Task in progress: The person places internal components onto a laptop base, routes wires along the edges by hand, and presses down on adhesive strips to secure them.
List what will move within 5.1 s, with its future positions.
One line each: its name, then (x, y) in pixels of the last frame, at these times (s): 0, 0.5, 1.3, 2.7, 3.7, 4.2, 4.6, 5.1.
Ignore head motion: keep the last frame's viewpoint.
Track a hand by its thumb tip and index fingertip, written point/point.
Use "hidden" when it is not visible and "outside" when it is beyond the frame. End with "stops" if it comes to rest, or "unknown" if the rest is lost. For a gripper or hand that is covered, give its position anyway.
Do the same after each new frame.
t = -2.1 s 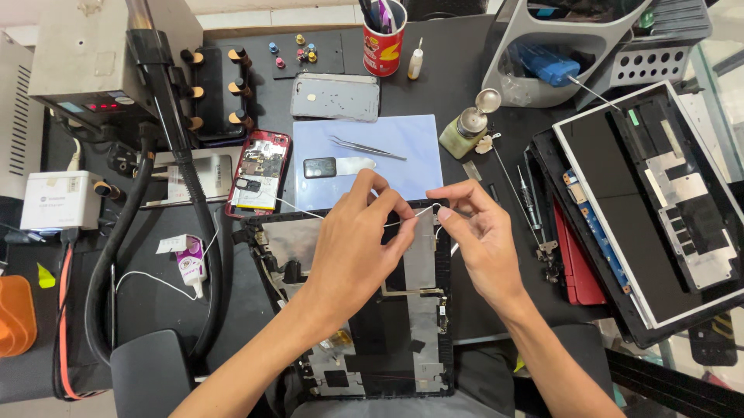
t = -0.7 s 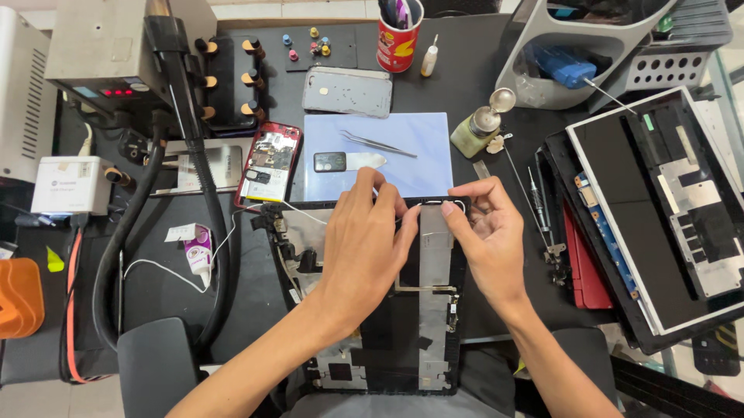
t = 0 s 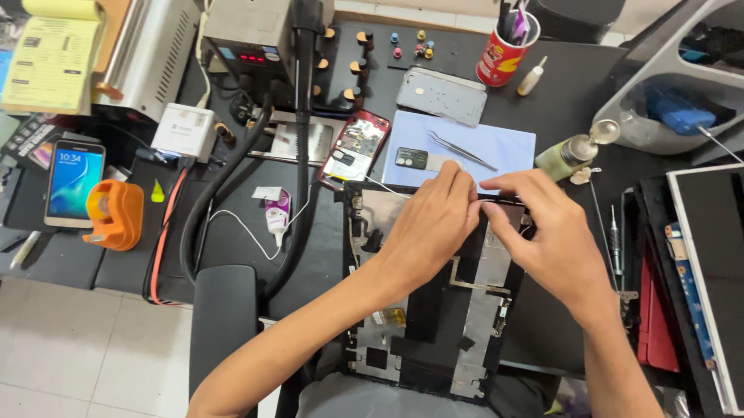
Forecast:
black laptop casing with silver foil: (428, 293) (421, 290) (424, 288) (405, 285) (413, 285) (414, 285) (421, 286) (453, 290)
thin white antenna wire: (378, 185) (359, 187) (366, 190) (345, 194) (347, 192) (349, 192) (347, 190) (384, 181)
left hand: (478, 207)/(466, 195) (448, 207)/(435, 196) (445, 215)/(432, 204) (416, 208)/(407, 195) (425, 210)/(408, 205) (424, 210)/(411, 200) (426, 205)/(414, 196) (473, 212)/(462, 207)
right hand: (491, 210)/(490, 187) (481, 203)/(466, 187) (479, 209)/(476, 190) (445, 205)/(438, 188) (442, 206)/(447, 190) (442, 205)/(452, 194) (463, 205)/(472, 195) (506, 213)/(525, 211)

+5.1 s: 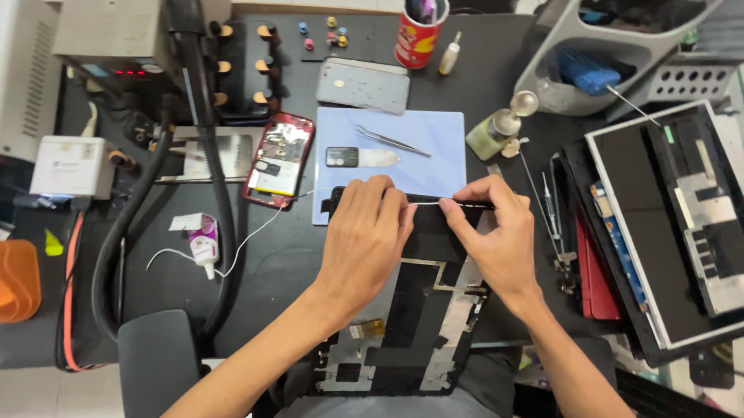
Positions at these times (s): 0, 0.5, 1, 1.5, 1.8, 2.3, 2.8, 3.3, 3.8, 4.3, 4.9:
thin white antenna wire: (314, 192) (328, 187) (357, 183) (338, 203) (382, 198) (399, 197) (401, 200) (377, 195) (376, 192) (384, 191) (369, 193)
left hand: (409, 210)/(397, 207) (414, 208)/(403, 202) (333, 154)/(346, 184) (360, 222)/(345, 196) (390, 205)/(367, 201) (391, 209)/(383, 204) (387, 227)/(387, 210) (378, 196)/(361, 198) (364, 198)/(357, 194) (362, 211)/(366, 195) (359, 204)/(354, 197)
right hand: (443, 204)/(461, 200) (434, 214)/(437, 193) (427, 208)/(427, 189) (425, 209)/(425, 188) (425, 203)/(425, 190) (424, 204)/(426, 191) (419, 202)/(432, 196) (417, 204)/(433, 198) (416, 206)/(433, 200) (418, 204)/(435, 199) (423, 205)/(439, 199)

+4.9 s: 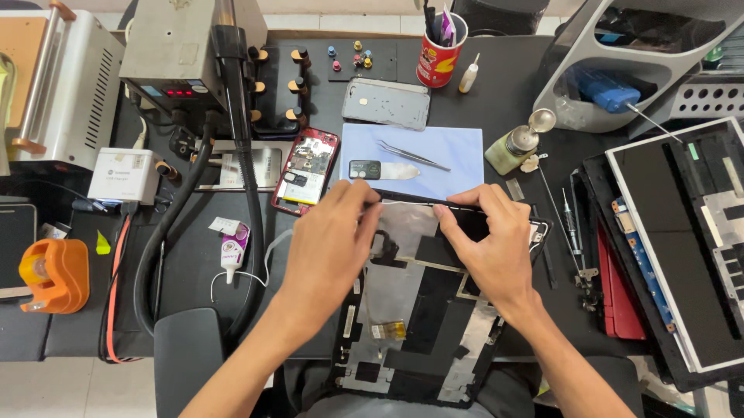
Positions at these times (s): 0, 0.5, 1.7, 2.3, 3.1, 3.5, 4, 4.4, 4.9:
thin white antenna wire: (386, 201) (367, 203) (376, 203) (380, 201) (377, 197) (388, 202) (395, 198) (387, 198) (393, 195)
right hand: (437, 214)/(454, 209) (435, 216)/(454, 212) (412, 202)/(414, 191) (409, 203)/(417, 193) (415, 201)/(442, 194) (413, 198)/(449, 196) stops

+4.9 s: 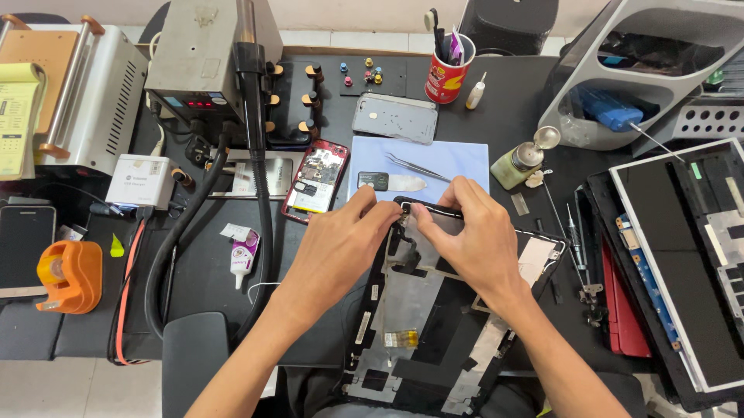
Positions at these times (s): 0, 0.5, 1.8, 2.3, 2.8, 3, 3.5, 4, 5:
thin white antenna wire: (401, 207) (404, 211) (411, 220) stops
left hand: (390, 222)/(391, 211) (399, 222)/(401, 210) (403, 244)/(406, 224) (406, 246)/(410, 222) (405, 243)/(408, 221) stops
right hand: (416, 209)/(451, 207) (416, 210)/(450, 210) (418, 219)/(462, 219) (421, 221)/(425, 216) (420, 219)/(429, 221) (420, 219)/(431, 221) (418, 216)/(424, 216) (421, 216)/(426, 225) (416, 215)/(427, 224)

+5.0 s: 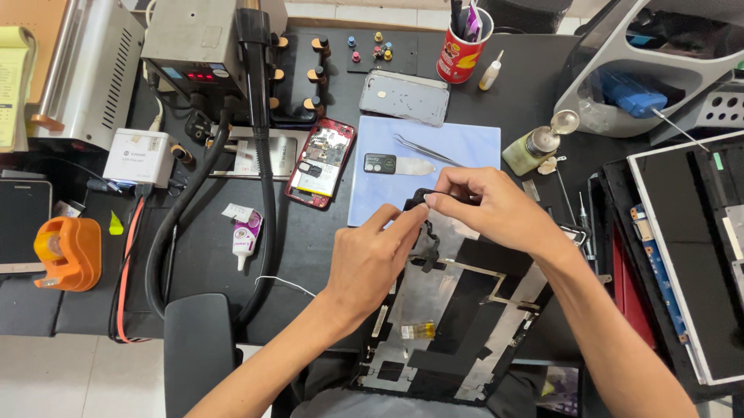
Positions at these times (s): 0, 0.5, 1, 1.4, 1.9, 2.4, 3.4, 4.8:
black laptop casing with silver foil: (455, 300) (456, 298) (456, 300) (452, 298) (452, 300) (453, 299) (409, 321) (400, 335)
thin white antenna wire: (424, 201) (425, 201) (426, 202) (418, 203) (414, 204) (404, 209) (475, 237) (481, 262)
left hand: (416, 227)/(422, 208) (416, 227)/(425, 204) (416, 222)/(422, 205) (413, 222)/(409, 210) (411, 222)/(403, 215) (400, 219)/(392, 211) (481, 243)/(467, 229) (483, 267)/(478, 259)
right hand: (428, 203)/(440, 212) (431, 203)/(444, 201) (431, 203)/(445, 195) (430, 201)/(440, 201) (426, 204)/(439, 200) (432, 204)/(431, 194) (514, 246)/(504, 244) (490, 272)/(496, 256)

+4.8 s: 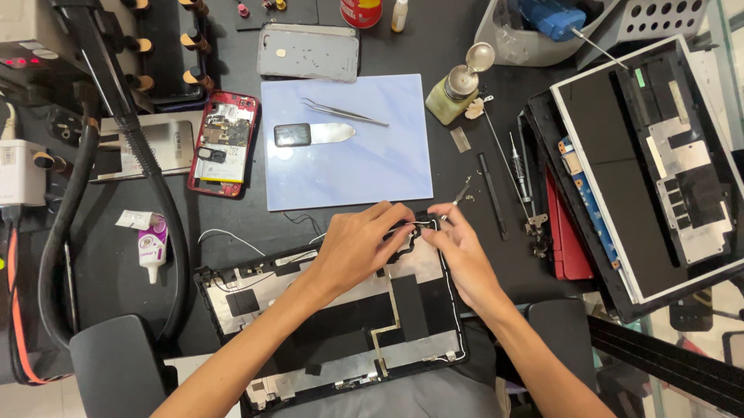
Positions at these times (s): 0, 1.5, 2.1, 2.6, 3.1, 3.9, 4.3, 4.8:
right hand: (425, 232)/(430, 214) (419, 241)/(426, 229) (416, 233)/(424, 222) (418, 242)/(423, 232) (422, 234)/(424, 220) (417, 234)/(420, 222) stops

